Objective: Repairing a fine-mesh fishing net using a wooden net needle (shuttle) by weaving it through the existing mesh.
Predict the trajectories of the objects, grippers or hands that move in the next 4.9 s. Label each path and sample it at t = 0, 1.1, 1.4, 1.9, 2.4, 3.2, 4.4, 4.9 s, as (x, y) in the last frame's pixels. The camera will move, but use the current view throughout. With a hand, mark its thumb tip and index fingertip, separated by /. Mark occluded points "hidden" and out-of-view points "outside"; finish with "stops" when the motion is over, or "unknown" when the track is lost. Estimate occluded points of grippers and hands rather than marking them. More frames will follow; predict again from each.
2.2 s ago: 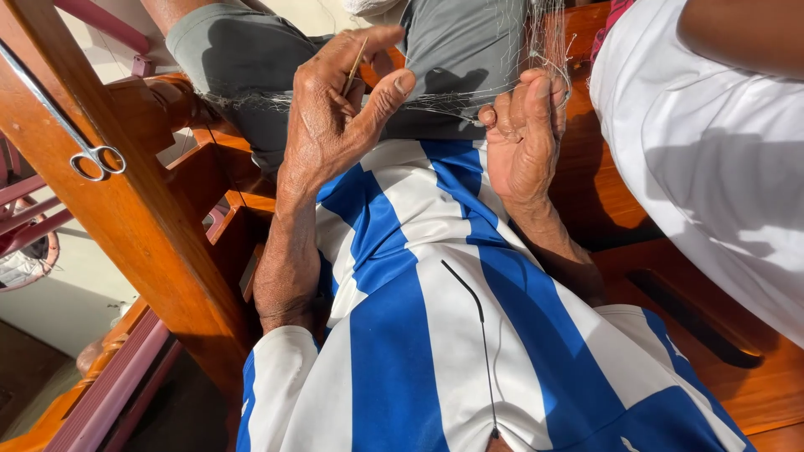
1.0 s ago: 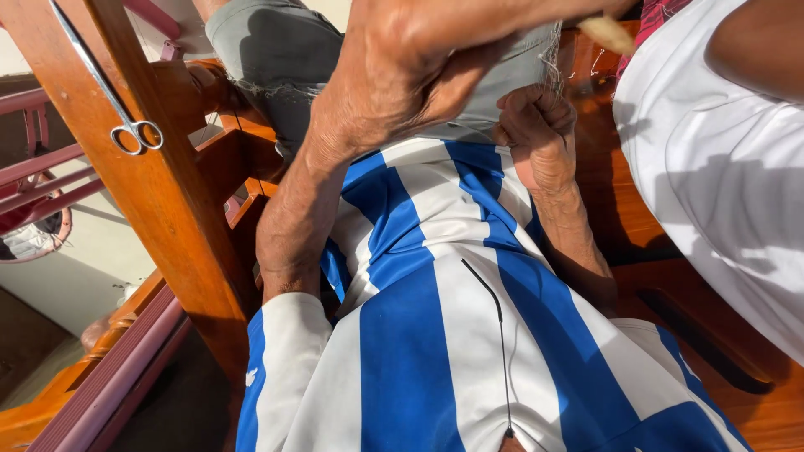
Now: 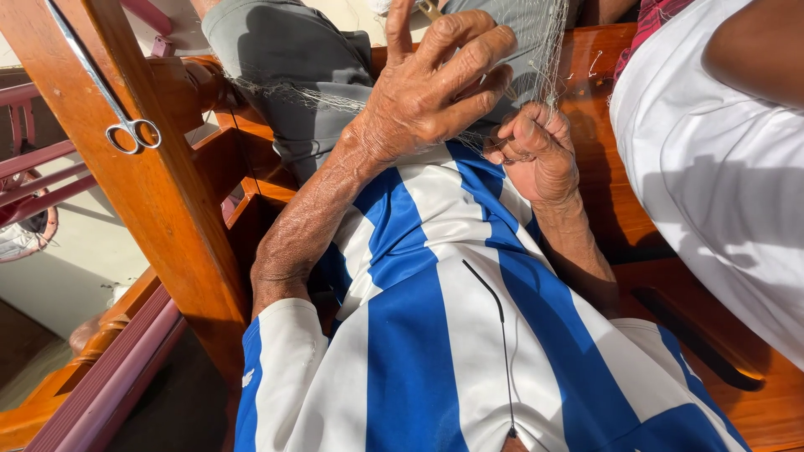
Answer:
wooden net needle: (455, 35) (500, 102) (455, 120) (389, 145) (490, 188) (478, 103) (473, 73) (505, 138)
fine-mesh fishing net: (505, 121) (513, 103) (495, 116) (493, 128) (491, 126) (508, 108) (515, 100) (523, 81)
left hand: (512, 63)/(486, 87) (523, 177)/(535, 165) (472, 168)/(493, 154) (397, 141)/(398, 139) (476, 186)/(476, 185) (445, 114)/(498, 56) (473, 95)/(501, 89) (512, 146)/(532, 130)
right hand: (521, 124)/(508, 138) (523, 125)/(512, 123) (520, 100)/(504, 105) (518, 106)/(501, 105) (495, 152)/(496, 122) (516, 123)/(515, 127) (512, 120)/(515, 133) (539, 96)/(515, 85)

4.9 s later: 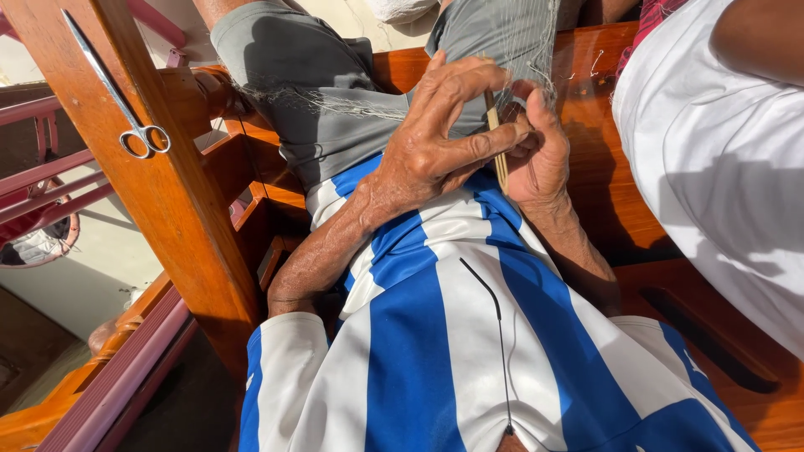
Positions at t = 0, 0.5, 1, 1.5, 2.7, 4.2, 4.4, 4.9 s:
wooden net needle: (496, 138) (424, 173) (459, 166) (420, 189) (380, 114) (320, 67) (342, 51) (347, 54)
fine-mesh fishing net: (518, 83) (503, 116) (501, 125) (501, 130) (489, 132) (487, 122) (497, 109) (496, 114)
left hand: (504, 146)/(522, 130) (438, 162)/(462, 151) (443, 173)/(474, 141) (428, 188)/(447, 175) (402, 90)/(417, 91) (366, 56)/(371, 65) (382, 47)/(387, 55) (383, 53)/(386, 68)
right hand: (534, 97)/(510, 88) (575, 93)/(557, 93) (544, 100)/(539, 110) (545, 102)/(538, 115) (498, 132)/(499, 138) (524, 89)/(506, 96) (551, 80)/(530, 80) (562, 83)/(541, 83)

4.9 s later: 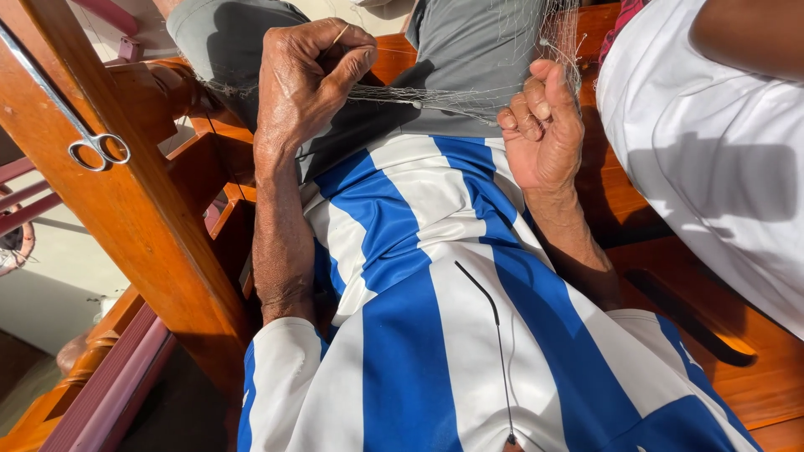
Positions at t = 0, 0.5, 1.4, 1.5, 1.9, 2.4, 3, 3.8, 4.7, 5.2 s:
wooden net needle: (333, 45) (365, 147) (331, 50) (326, 36) (318, 47) (314, 47) (319, 58) (320, 82) (316, 88) (316, 90)
fine-mesh fishing net: (490, 105) (482, 116) (480, 122) (480, 121) (485, 120) (477, 131) (477, 137) (486, 121) (482, 125) (486, 112)
left hand: (373, 44)/(376, 60) (404, 145)/(407, 147) unknown
right hand: (559, 72)/(536, 72) (516, 87)/(498, 90) (504, 98)/(500, 109) (504, 96)/(503, 110) (533, 82)/(510, 88) (493, 124)/(492, 122) (494, 137)/(493, 135) (517, 103)/(504, 83) (502, 114)/(495, 117) (548, 79)/(527, 82)

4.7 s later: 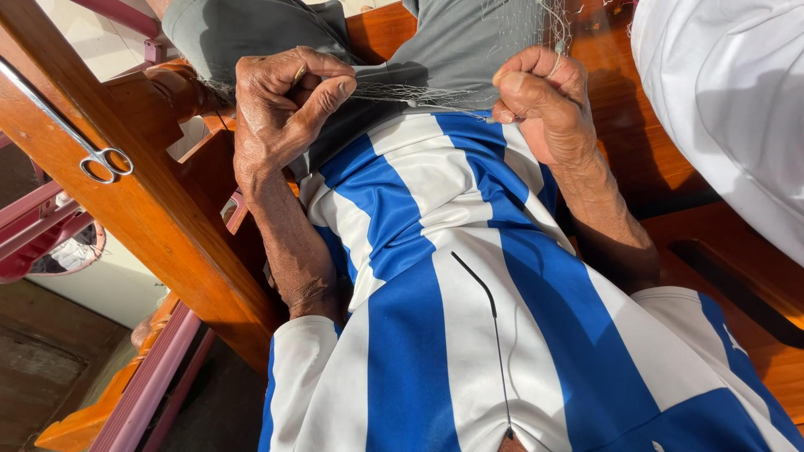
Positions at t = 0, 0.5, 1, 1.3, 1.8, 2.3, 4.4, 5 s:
wooden net needle: (298, 78) (298, 80) (450, 148) (568, 38) (434, 105) (443, 45) hidden (374, 69)
fine-mesh fishing net: (482, 97) (486, 83) (489, 80) (335, 85) (501, 91) (478, 105) (470, 93) (477, 98)
left hand: (350, 79)/(350, 81) (348, 81)/(351, 81) (464, 145)/(453, 164) (540, 57)/(519, 67) (430, 83)/(462, 66) (429, 37)/(461, 39) outside (424, 97)/(431, 101)
right hand: (509, 81)/(501, 85) (557, 35)/(534, 40) (528, 79)/(520, 63) (533, 89)/(531, 85) (533, 74)/(528, 91) (526, 79)/(526, 97) (515, 59)/(488, 46) (510, 72)/(510, 91)

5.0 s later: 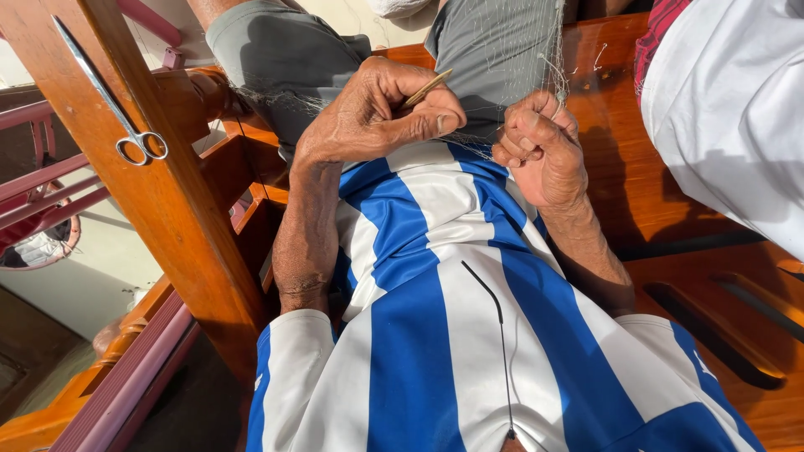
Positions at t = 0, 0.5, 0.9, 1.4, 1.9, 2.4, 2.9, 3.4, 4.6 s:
wooden net needle: (417, 95) (408, 179) (372, 144) (412, 193) (428, 85) (434, 93) (450, 105) (458, 87) (459, 70)
left hand: (458, 123)/(461, 129) (443, 200)/(451, 193) (429, 163)/(429, 158) (449, 201)/(453, 205) (458, 116)/(454, 90) (466, 109)/(460, 119) (475, 118)/(474, 116) (486, 99)/(478, 107) (492, 91)/(484, 101)
right hand: (524, 115)/(522, 131) (520, 114)/(512, 119) (517, 119)/(493, 119) (495, 127)/(482, 137) (549, 86)/(527, 81) (543, 94)/(526, 81) (542, 97)/(524, 82) (553, 92)/(535, 73) (536, 110)/(526, 70)

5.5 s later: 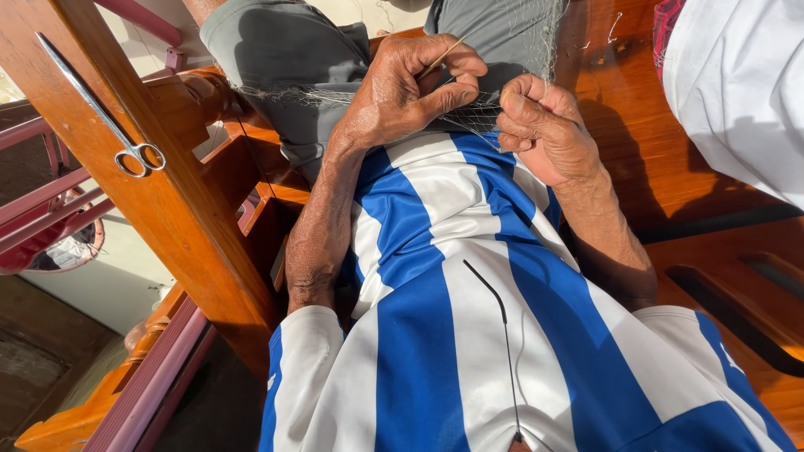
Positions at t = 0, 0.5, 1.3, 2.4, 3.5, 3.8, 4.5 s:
wooden net needle: (437, 62) (443, 60) (416, 124) (460, 79) (459, 105) (475, 112) (463, 79)
fine-mesh fishing net: (485, 113) (485, 114) (503, 118) (510, 114) (504, 123) (500, 134) (505, 118)
left hand: (480, 82)/(486, 73) (480, 74)/(482, 76) (447, 119)/(452, 120) (495, 90)/(490, 98) (491, 103)/(493, 111) (501, 114)/(508, 113) (508, 85)/(504, 94)
right hand: (509, 102)/(509, 105) (507, 106)/(507, 113) (573, 67)/(548, 69) (591, 64)/(567, 66) (532, 106)/(506, 84) (508, 130)/(497, 117) (528, 103)/(528, 108)

